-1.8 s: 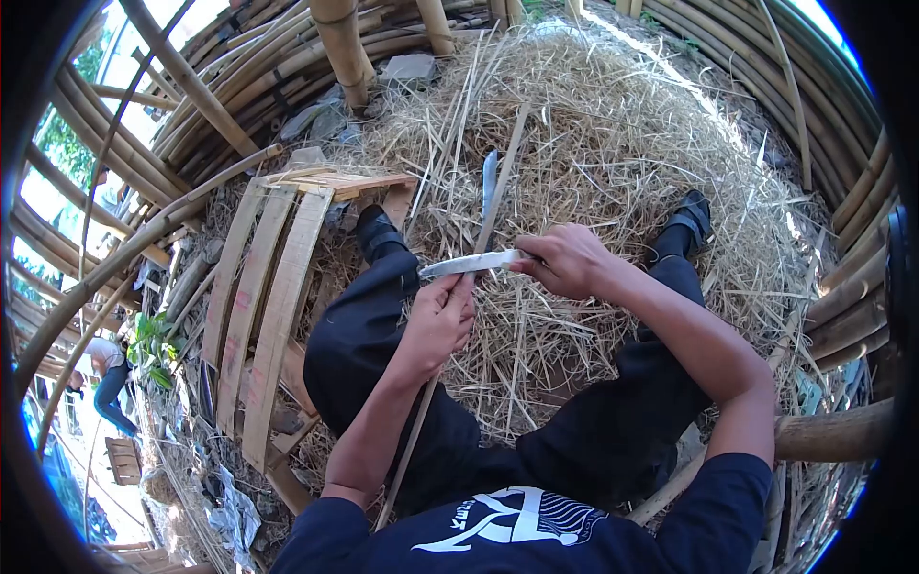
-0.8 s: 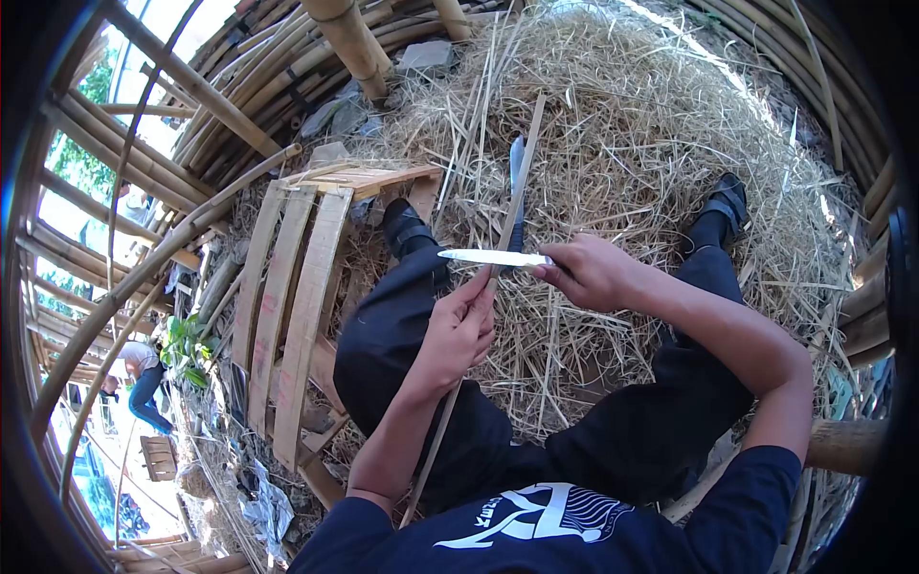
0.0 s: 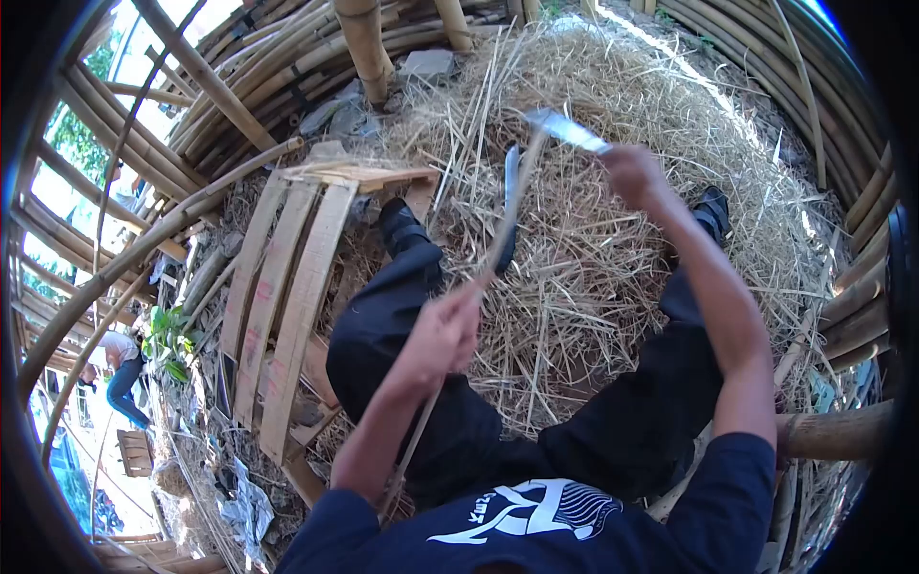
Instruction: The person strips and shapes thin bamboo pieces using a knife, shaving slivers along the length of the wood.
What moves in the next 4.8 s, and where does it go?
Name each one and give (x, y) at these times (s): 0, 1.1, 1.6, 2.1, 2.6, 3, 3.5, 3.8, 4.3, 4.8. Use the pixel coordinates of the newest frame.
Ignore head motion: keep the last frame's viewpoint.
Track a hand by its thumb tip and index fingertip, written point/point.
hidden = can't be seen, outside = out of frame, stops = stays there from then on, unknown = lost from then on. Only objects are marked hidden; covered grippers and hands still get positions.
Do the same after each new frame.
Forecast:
knife with black handle: (589, 141) (508, 250) (584, 174) (562, 187) (601, 148) (588, 137) (540, 238) (534, 245) (632, 151) (531, 237)
long thin bamboo strip: (482, 284) (477, 273) (487, 292) (485, 284) (509, 313) (510, 291) (500, 239) (504, 256) (498, 270) (494, 267)
left hand: (478, 307)/(491, 289) (476, 288)/(476, 264) (482, 317)/(483, 288) (480, 311)/(479, 284) (506, 328)/(516, 304) (514, 299)/(527, 284) (501, 254)/(499, 229) (504, 263)/(503, 254) (499, 286)/(507, 269) (498, 278)/(506, 261)
right hand: (608, 162)/(607, 163) (524, 254)/(539, 246) (592, 185)/(603, 208) (584, 209)/(580, 215) (584, 154)/(593, 183) (562, 154)/(568, 180) (548, 250)/(563, 246) (549, 250)/(568, 246) (639, 161)/(649, 185) (542, 244)/(558, 245)

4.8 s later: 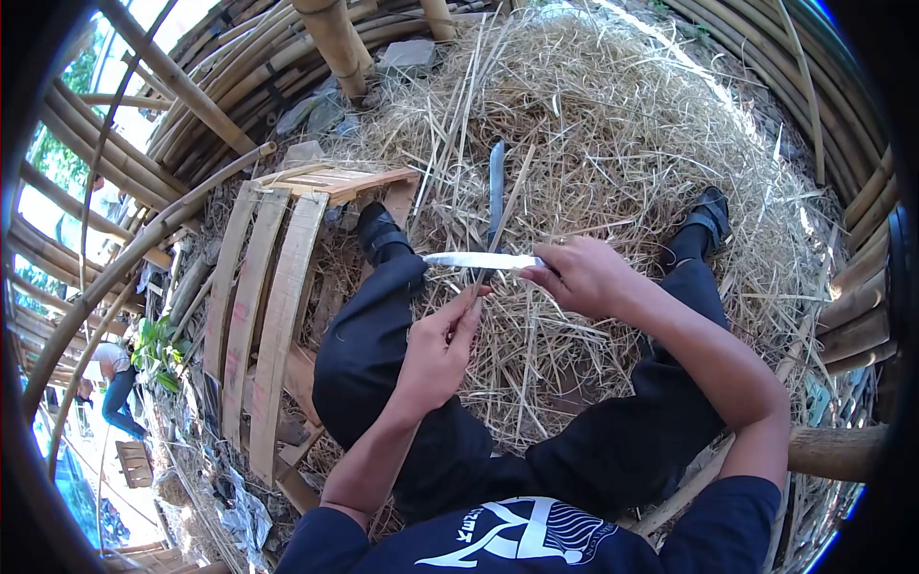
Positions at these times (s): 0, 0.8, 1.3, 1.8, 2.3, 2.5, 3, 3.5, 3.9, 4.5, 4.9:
knife with black handle: (514, 261) (586, 162) (544, 244) (536, 258) (533, 247) (508, 283) (590, 188) (599, 187) (670, 165) (599, 177) (658, 141)
long thin bamboo strip: (472, 297) (512, 323) (489, 304) (484, 318) (477, 313) (475, 313) (478, 326) (477, 321) (468, 336) (492, 357) (495, 404)
left hand: (477, 311)/(485, 289) (514, 333)/(533, 320) (497, 313)/(506, 299) (488, 327)/(489, 301) (487, 319)/(486, 281) (483, 319)/(487, 285) (478, 342)/(487, 306) (479, 342)/(486, 303) (466, 368)/(472, 327) (496, 374)/(494, 320) (448, 478)/(455, 447)
right hand: (526, 272)/(544, 269) (559, 181)/(563, 215) (553, 248)/(568, 257) (546, 266)/(563, 270) (543, 258)/(559, 275) (516, 294)/(538, 300) (597, 197)/(614, 212) (606, 205)/(617, 231) (663, 173)/(674, 200) (562, 195)/(583, 223) (620, 149)/(634, 171)

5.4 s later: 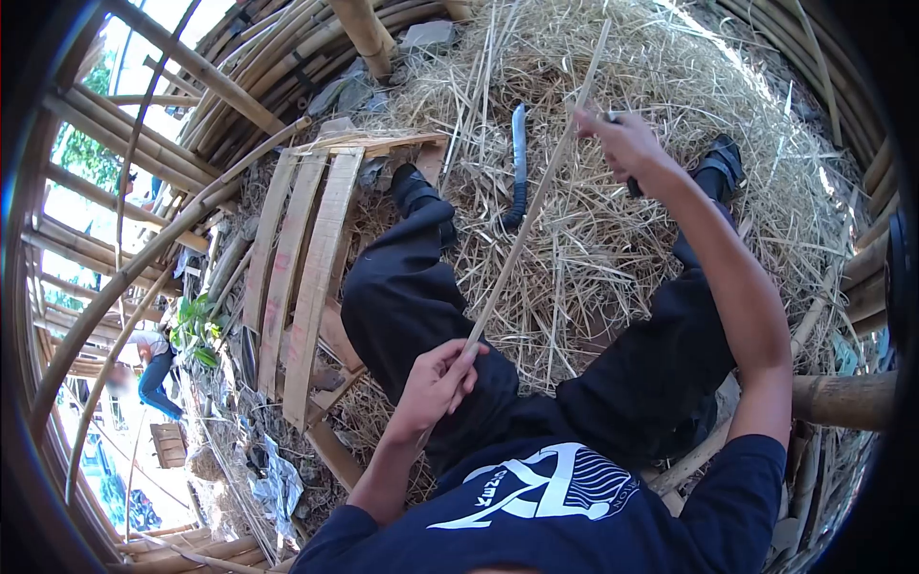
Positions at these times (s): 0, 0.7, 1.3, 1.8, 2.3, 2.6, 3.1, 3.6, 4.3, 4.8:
knife with black handle: (610, 118) (626, 98) (537, 197) (531, 211) (524, 209) (522, 208) (612, 108) (529, 205) (560, 163) (534, 175)
long thin bamboo strip: (503, 281) (520, 299) (501, 234) (520, 189) (513, 183) (514, 180) (527, 210) (496, 191) (485, 210) (488, 199)
left hand: (472, 352)/(487, 354) (476, 377)/(494, 376) (501, 268)/(511, 263) (513, 226)/(524, 223) (508, 217)/(511, 233) (508, 214)/(511, 227) (506, 275)/(515, 271) (490, 246)/(496, 224) (474, 257)/(494, 253) (474, 233)/(495, 236)
right hand: (572, 113)/(591, 147) (597, 101)/(608, 126) (541, 216)/(567, 217) (550, 217)/(564, 222) (543, 218)/(557, 223) (540, 216)/(554, 222) (602, 118)/(609, 127) (552, 214)/(562, 217) (571, 178)/(577, 182) (555, 179)/(562, 184)

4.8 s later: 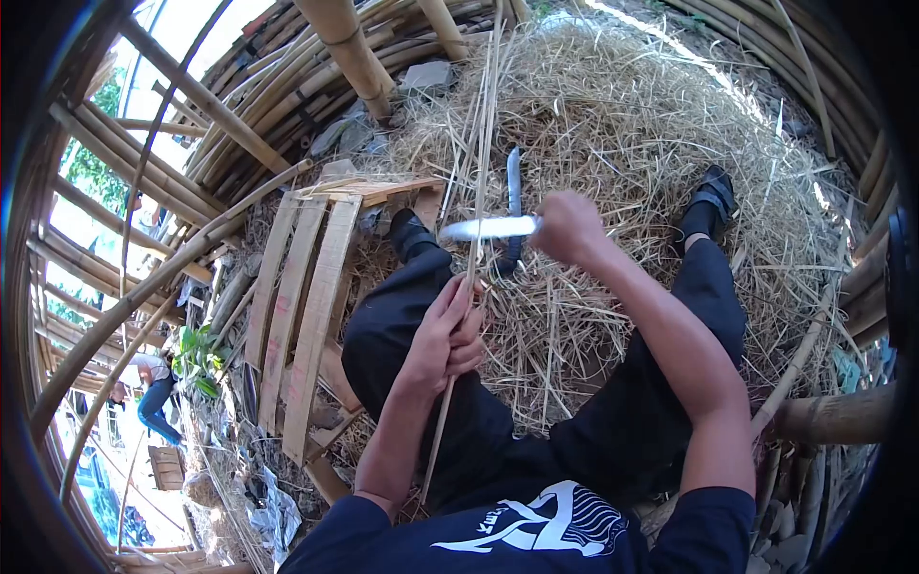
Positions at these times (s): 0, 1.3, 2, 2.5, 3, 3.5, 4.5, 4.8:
knife with black handle: (523, 225) (592, 146) (693, 151) (643, 150) (517, 237) (513, 233) (669, 154) (647, 160)
long thin bamboo strip: (474, 255) (522, 278) (477, 348) (504, 249) (488, 223) (481, 256) (502, 257) (480, 254)
left hand: (461, 289)/(481, 291) (474, 381)/(489, 386) (428, 477)/(440, 480) (486, 328)/(500, 322) (489, 266)/(496, 256) (487, 261)/(495, 260) (491, 312)/(498, 312) (476, 299)/(482, 294)
right hand: (544, 229)/(551, 233) (604, 158)/(615, 159) (695, 167)/(706, 166) (639, 161)/(653, 177) (531, 244)/(544, 245) (527, 234)/(535, 231) (669, 157)/(677, 162) (651, 171)/(662, 174)

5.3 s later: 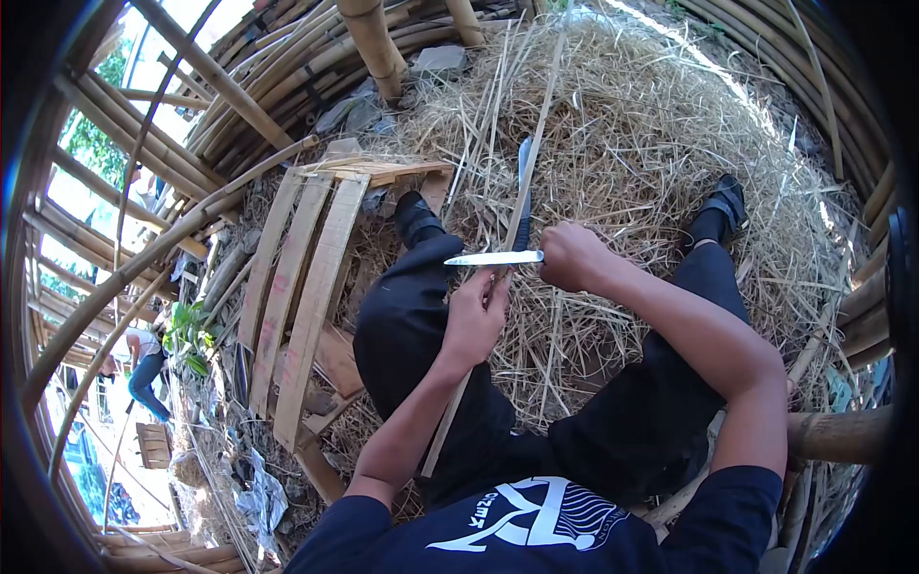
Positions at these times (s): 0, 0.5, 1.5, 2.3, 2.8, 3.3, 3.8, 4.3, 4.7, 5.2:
knife with black handle: (526, 257) (588, 184) (639, 139) (583, 174) (510, 277) (590, 158) (570, 168) (545, 198) (520, 256) (545, 209)
long thin bamboo strip: (510, 241) (514, 280) (557, 298) (515, 272) (494, 268) (522, 301) (509, 273) (509, 259) (493, 245) (496, 275)
left hand: (507, 284)/(510, 273) (497, 341)/(504, 330) (500, 418)/(510, 404) (507, 318)/(514, 320) (488, 301)/(489, 291) (503, 350)/(505, 324) (496, 325)/(506, 312) (501, 290)/(515, 286) (489, 273)/(504, 273) (488, 303)/(501, 303)
right hand: (550, 268)/(560, 263) (605, 187)/(609, 188) (609, 148)/(614, 174) (565, 184)/(589, 205) (537, 283)/(545, 280) (607, 174)/(611, 180) (546, 168)/(549, 205) (538, 206)/(549, 224) (541, 263)/(551, 268) (569, 206)/(573, 211)

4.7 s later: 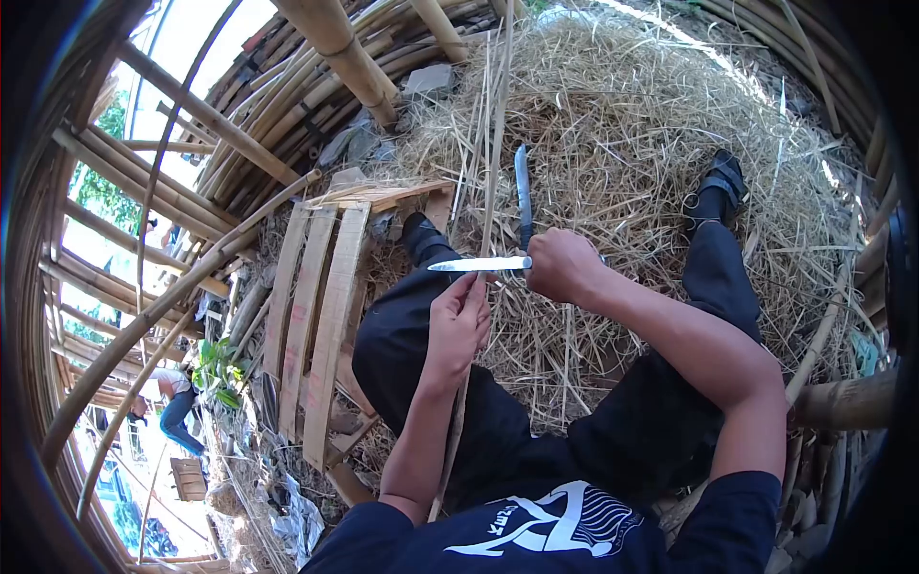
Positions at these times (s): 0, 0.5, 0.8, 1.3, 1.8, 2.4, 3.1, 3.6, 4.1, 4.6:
knife with black handle: (514, 263) (535, 214) (571, 191) (520, 252) (542, 228) (530, 241) (531, 200) (533, 229) (550, 192) (527, 255)
long thin bamboo strip: (482, 255) (489, 283) (500, 319) (479, 312) (488, 306) (486, 306) (499, 306) (498, 315) (483, 307) (493, 298)
left hand: (482, 282)/(497, 280) (484, 310)/(498, 309) (484, 368)/(500, 369) (469, 370)/(484, 370) (476, 368)/(491, 368) (473, 372)/(491, 373) (487, 380)/(501, 381) (489, 375)/(493, 377) (479, 353)/(472, 356) (498, 343)/(484, 343)
right hand: (535, 267)/(546, 270) (557, 208)/(563, 212) (590, 179)/(593, 185) (544, 258)/(551, 259) (536, 242)/(550, 258) (537, 262)/(547, 265) (534, 227)/(551, 224) (534, 236)/(551, 249) (565, 205)/(578, 195) (544, 260)/(563, 245)

